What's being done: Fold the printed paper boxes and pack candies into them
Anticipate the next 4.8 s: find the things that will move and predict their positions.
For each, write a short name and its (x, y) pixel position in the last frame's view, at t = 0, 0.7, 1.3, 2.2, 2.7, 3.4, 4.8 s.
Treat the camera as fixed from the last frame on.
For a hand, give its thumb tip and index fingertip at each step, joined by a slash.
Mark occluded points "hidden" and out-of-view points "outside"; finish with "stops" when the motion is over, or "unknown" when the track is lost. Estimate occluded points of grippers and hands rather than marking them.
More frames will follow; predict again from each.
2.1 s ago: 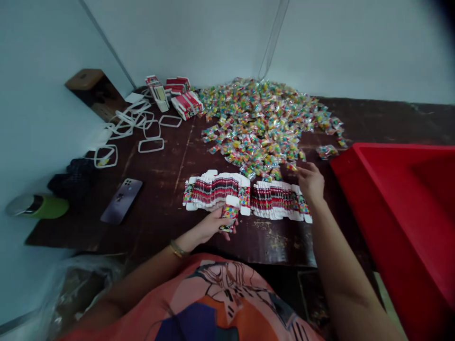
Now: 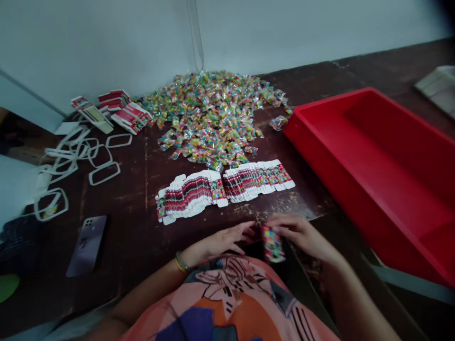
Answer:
colorful printed candy box: (283, 174) (247, 196) (231, 251) (219, 253) (215, 255) (186, 259) (215, 228)
left hand: (242, 228)/(254, 227) (236, 216)/(240, 208) (239, 266)/(243, 260) (215, 244)/(217, 245) (212, 248)/(220, 228) (187, 267)/(190, 259) (215, 220)/(227, 215)
right hand: (275, 232)/(266, 231) (260, 194)/(260, 196) (234, 246)/(237, 246) (225, 242)/(224, 239) (215, 240)/(211, 242) (243, 148)/(247, 148) (221, 219)/(213, 216)

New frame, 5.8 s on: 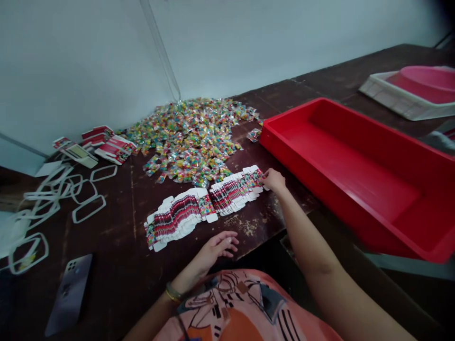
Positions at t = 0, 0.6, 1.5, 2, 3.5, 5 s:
colorful printed candy box: (258, 178) (254, 183) (235, 242) (226, 266) (190, 250) (202, 257)
left hand: (232, 240)/(237, 237) (229, 232)/(235, 225) (242, 242)/(235, 249) (228, 267)/(227, 259) (192, 247)/(198, 243) (194, 245)/(213, 250)
right hand: (261, 180)/(265, 177) (256, 189)/(257, 187) (241, 236)/(238, 231) (232, 255)/(229, 250) (218, 171)/(219, 173) (214, 245)/(211, 243)

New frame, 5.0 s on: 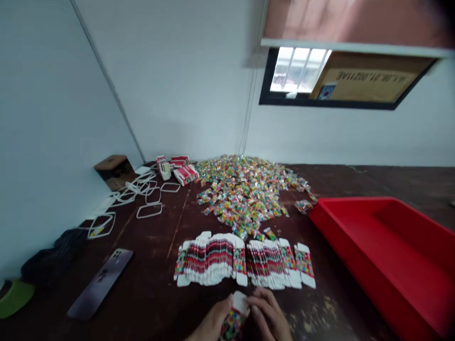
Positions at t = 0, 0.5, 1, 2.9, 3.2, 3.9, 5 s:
colorful printed candy box: (233, 320) (246, 332) outside hidden hidden hidden hidden
colorful printed candy box: (287, 259) (287, 259) (287, 259) (249, 311) outside outside (229, 300)

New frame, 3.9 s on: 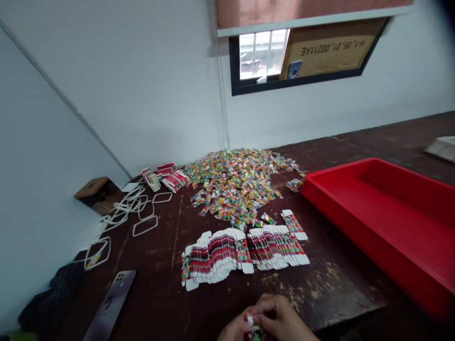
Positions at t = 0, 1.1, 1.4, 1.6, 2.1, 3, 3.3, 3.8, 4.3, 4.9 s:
colorful printed candy box: (253, 331) (237, 293) (246, 289) (249, 299) (255, 302) outside hidden hidden hidden hidden
colorful printed candy box: (294, 224) (294, 224) (294, 224) (294, 224) (294, 224) (294, 224) (294, 224) (346, 229) (299, 284) (307, 312)
left hand: (256, 331)/(265, 316) (244, 298)/(242, 279) (258, 305)/(255, 285) (247, 283)/(258, 293) (255, 296)/(262, 296) (293, 321)/(296, 304) (292, 310)/(294, 303) (298, 312)/(297, 304) (279, 294)/(274, 283) (285, 323)/(282, 323)
right hand: (250, 317)/(248, 321) (252, 280)/(249, 275) (256, 278)/(255, 272) (249, 280)/(251, 280) (254, 295)/(253, 293) (348, 324)/(347, 336) (298, 242)/(305, 242) (301, 216)/(307, 213) (277, 294)/(273, 279) (276, 306)/(274, 291)

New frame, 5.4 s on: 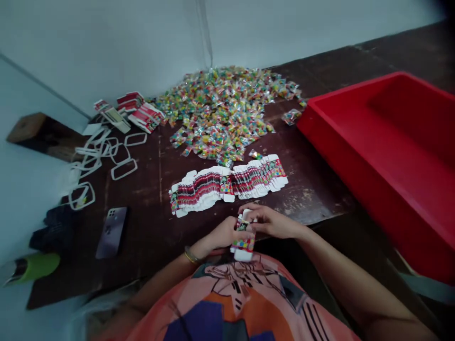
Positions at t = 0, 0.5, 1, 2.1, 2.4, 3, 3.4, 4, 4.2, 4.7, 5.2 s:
colorful printed candy box: (244, 237) (234, 236) (240, 247) (239, 248) (237, 249) (210, 249) (225, 218) (224, 218) (231, 218) (234, 220) hidden
clear packet of colorful candies: (255, 154) (255, 154) (255, 154) (255, 154) (255, 154) (251, 154) (228, 196) hidden hidden hidden hidden
left hand: (254, 241)/(251, 238) (246, 238)/(241, 237) (238, 248)/(238, 243) (236, 246)/(240, 221) (236, 247)/(240, 223) (206, 254)/(212, 242) (226, 225)/(228, 210) (216, 209)/(231, 216) (229, 218)/(234, 215) (237, 215)/(244, 211) (252, 219)/(257, 214)
right hand: (247, 232)/(247, 234) (237, 232)/(237, 235) (243, 240)/(241, 236) (235, 233)/(232, 233) (239, 239)/(229, 239) (249, 151)/(255, 151) (228, 202)/(227, 199) (232, 208)/(228, 202) (227, 220)/(224, 216) (238, 217)/(231, 207) (277, 173)/(283, 171)

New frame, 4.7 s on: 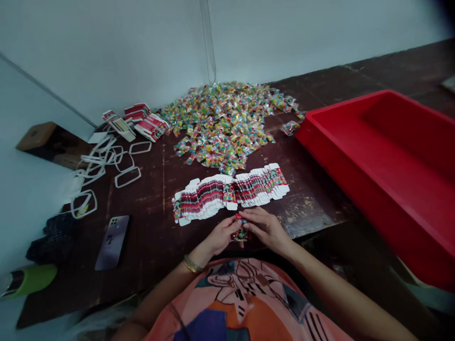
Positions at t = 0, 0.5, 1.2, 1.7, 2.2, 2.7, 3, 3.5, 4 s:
colorful printed candy box: (279, 178) (276, 178) (242, 230) (238, 226) (234, 253) (221, 266) (217, 257) (205, 228) (224, 227)
left hand: (243, 223)/(249, 218) (258, 226)/(263, 221) (251, 234)/(253, 227) (248, 238)/(245, 232) (235, 244)/(232, 238) (221, 261)/(224, 231) (220, 251)/(224, 238) (209, 230)/(212, 222) (219, 213)/(235, 220)
right hand: (244, 225)/(237, 214) (280, 181)/(285, 179) (249, 223)/(243, 219) unknown

